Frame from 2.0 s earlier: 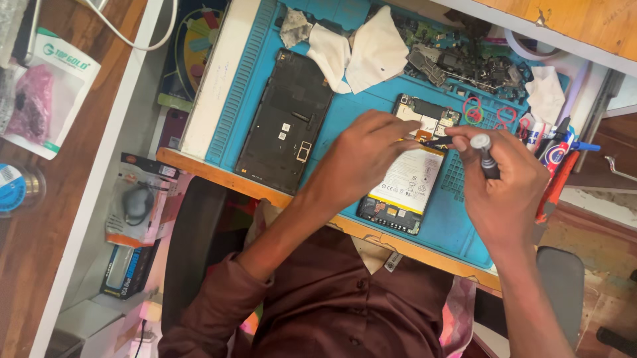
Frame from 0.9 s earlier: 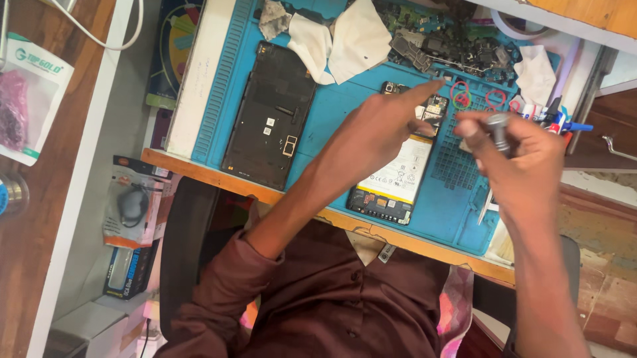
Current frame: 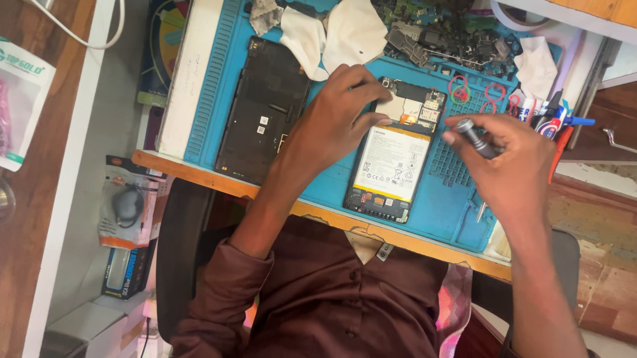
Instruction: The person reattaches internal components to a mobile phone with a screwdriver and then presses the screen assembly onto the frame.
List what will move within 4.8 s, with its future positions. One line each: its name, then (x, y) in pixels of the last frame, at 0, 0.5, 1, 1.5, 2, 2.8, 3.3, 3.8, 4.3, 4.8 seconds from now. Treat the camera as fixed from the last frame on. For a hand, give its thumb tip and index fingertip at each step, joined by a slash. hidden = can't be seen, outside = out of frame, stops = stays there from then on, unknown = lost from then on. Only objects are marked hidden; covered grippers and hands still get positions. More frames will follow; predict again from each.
silver precision screwdriver: (476, 139) (465, 139) (462, 138) (462, 136) (462, 134) (465, 126) (465, 121) (469, 115) stops
small black plastic bracket strip: (411, 127) (410, 126) (410, 125) (405, 123) (406, 123) (403, 122) (404, 121) (398, 119) (402, 118) (403, 119)
left hand: (389, 123)/(388, 97) (389, 120)/(385, 110) (391, 127)/(384, 113) (380, 110)/(376, 100) (381, 116)/(373, 95) (377, 113)/(365, 103) (385, 113)/(367, 96) (381, 112)/(374, 93) stops
right hand: (449, 133)/(454, 118) (440, 132)/(443, 119) (438, 135)/(442, 123) (435, 132)/(441, 123) (435, 130)/(441, 124) (431, 127)/(440, 119) (429, 126)/(439, 118) (421, 124)/(440, 118) (431, 133)/(440, 118) (431, 125)/(441, 115)

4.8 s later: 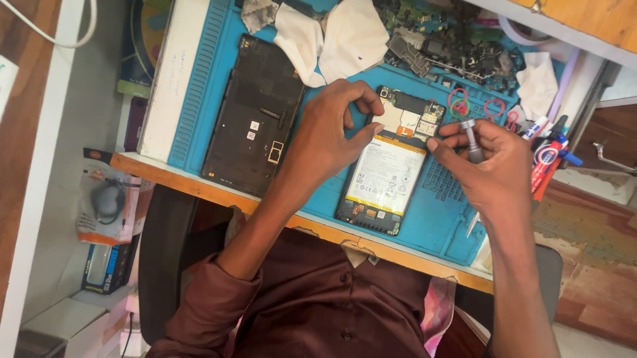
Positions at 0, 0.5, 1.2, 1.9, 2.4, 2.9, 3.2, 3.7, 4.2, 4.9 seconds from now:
silver precision screwdriver: (473, 141) (480, 137) (474, 136) (483, 135) (428, 136) (279, 102) (288, 99) (289, 110) (312, 98) (383, 142)
left hand: (378, 130)/(375, 113) (381, 145)/(396, 124) (400, 173)/(420, 137) (378, 198)/(403, 152) (369, 231)/(381, 210) (376, 248)/(366, 239) (372, 240)/(364, 237) (372, 240)/(366, 236) (366, 248)/(371, 234) (329, 177)/(320, 156)
right hand: (432, 146)/(443, 136) (443, 143)/(450, 130) (439, 142)/(445, 132) (458, 137)/(456, 132) (421, 128)/(414, 116) (269, 114)/(276, 58) (281, 109)/(291, 45) (284, 118)/(287, 60) (301, 109)/(336, 41) (373, 147)/(418, 105)

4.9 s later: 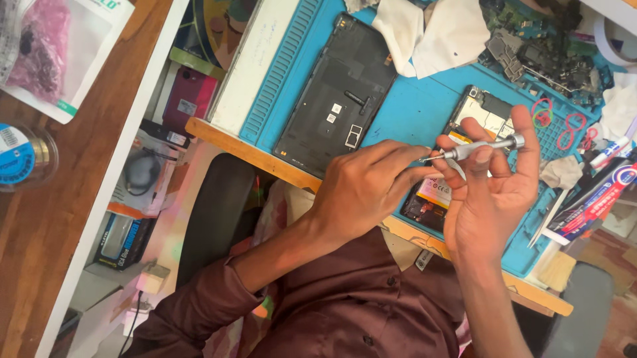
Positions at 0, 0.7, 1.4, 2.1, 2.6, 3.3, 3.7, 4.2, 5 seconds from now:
silver precision screwdriver: (479, 148) (493, 153) (514, 161) (498, 163) (556, 166) (581, 157) (580, 155) (576, 155) (571, 154)
left hand: (428, 175)/(422, 153) (417, 171)/(422, 154) (416, 174)/(425, 162) (407, 182)/(427, 163) (412, 183)/(436, 167) (475, 176)/(495, 164) (474, 176)/(488, 163) (474, 181)/(488, 163) (473, 182)/(485, 166)
right hand: (480, 150)/(517, 117) (495, 153)/(550, 126) (513, 162)/(566, 135) (499, 164)/(552, 135) (560, 169)/(610, 144) (576, 151)/(636, 139) (571, 151)/(634, 139) (568, 148)/(627, 138) (570, 145)/(617, 134)

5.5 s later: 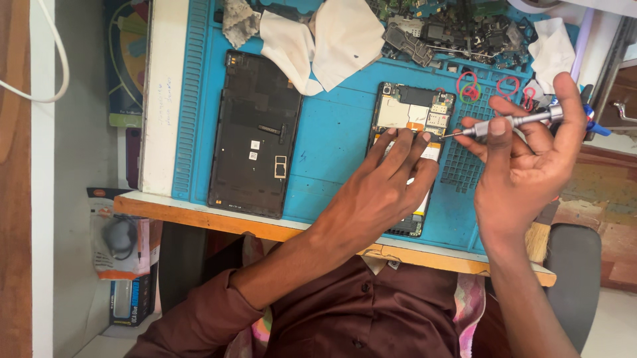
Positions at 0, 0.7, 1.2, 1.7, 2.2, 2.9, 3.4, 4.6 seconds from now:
silver precision screwdriver: (508, 123) (480, 142) (499, 142) (480, 145) (482, 146) (468, 152) (495, 149) (485, 149)
left hand: (409, 177)/(415, 162) (406, 179)/(415, 157) (412, 190)/(415, 167) (407, 189)/(413, 167) (398, 191)/(408, 170) (380, 189)/(402, 171) (403, 179)/(403, 169) (410, 174)/(400, 164)
right hand: (497, 124)/(559, 91) (470, 151)/(498, 132) (491, 155)/(524, 123) (485, 154)/(495, 129) (481, 150)/(506, 129) (477, 156)/(493, 131) (485, 158)/(547, 115) (466, 155)/(543, 101)

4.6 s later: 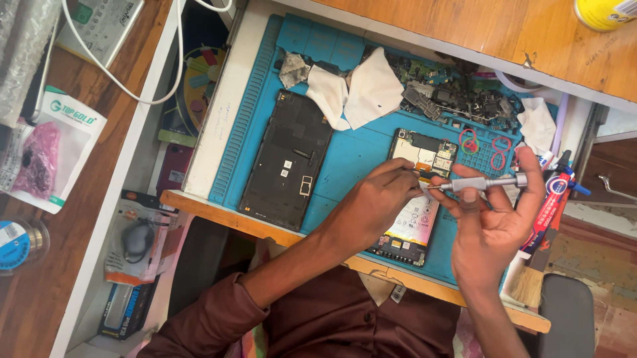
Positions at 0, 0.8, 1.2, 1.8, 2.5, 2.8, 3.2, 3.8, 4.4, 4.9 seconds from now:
silver precision screwdriver: (480, 183) (491, 175) (479, 163) (472, 163) (469, 164) (446, 172) stops
left hand: (420, 198)/(412, 189) (418, 197)/(414, 188) (387, 203)/(404, 191) (381, 201)/(403, 185) (381, 202)/(402, 186) (380, 202)/(403, 183) (379, 203)/(403, 183) (381, 202)/(405, 180) (379, 201)/(404, 180) (369, 195)/(392, 168)
right hand: (465, 185)/(523, 151) (479, 179)/(536, 151) (464, 166)/(514, 133) (457, 165)/(509, 136) (455, 165)/(503, 136) (453, 176)/(457, 145) (461, 179)/(467, 142) (460, 179)/(462, 144) (447, 180)/(447, 152) (454, 182)/(451, 150)

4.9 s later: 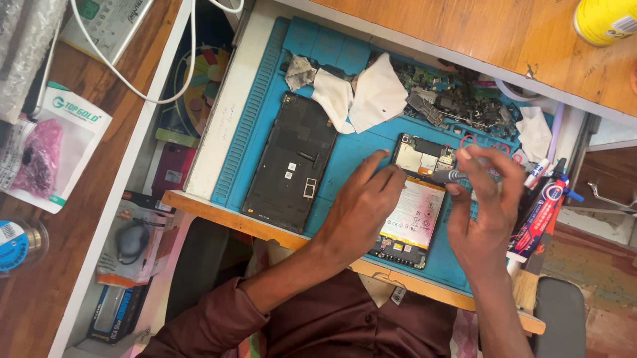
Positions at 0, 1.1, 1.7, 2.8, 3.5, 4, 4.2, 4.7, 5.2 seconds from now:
silver precision screwdriver: (450, 176) (477, 180) (457, 182) (444, 157) (421, 166) (416, 169) (411, 169) (413, 167) (404, 168)
left hand: (375, 197)/(399, 171) (385, 197)/(397, 184) (383, 198)/(399, 181) (374, 198)/(388, 186) (372, 199)/(386, 187) (376, 195)/(388, 184) (384, 188)/(385, 172) (374, 194)/(382, 181) (379, 191)/(384, 184)
right hand: (460, 185)/(460, 154) (454, 184)/(521, 160) (434, 186)/(495, 157) (429, 161)/(472, 127) (421, 167)/(436, 136) (421, 176)/(422, 147) (433, 179)/(413, 150) (430, 173)/(417, 146) (424, 171)/(403, 143)

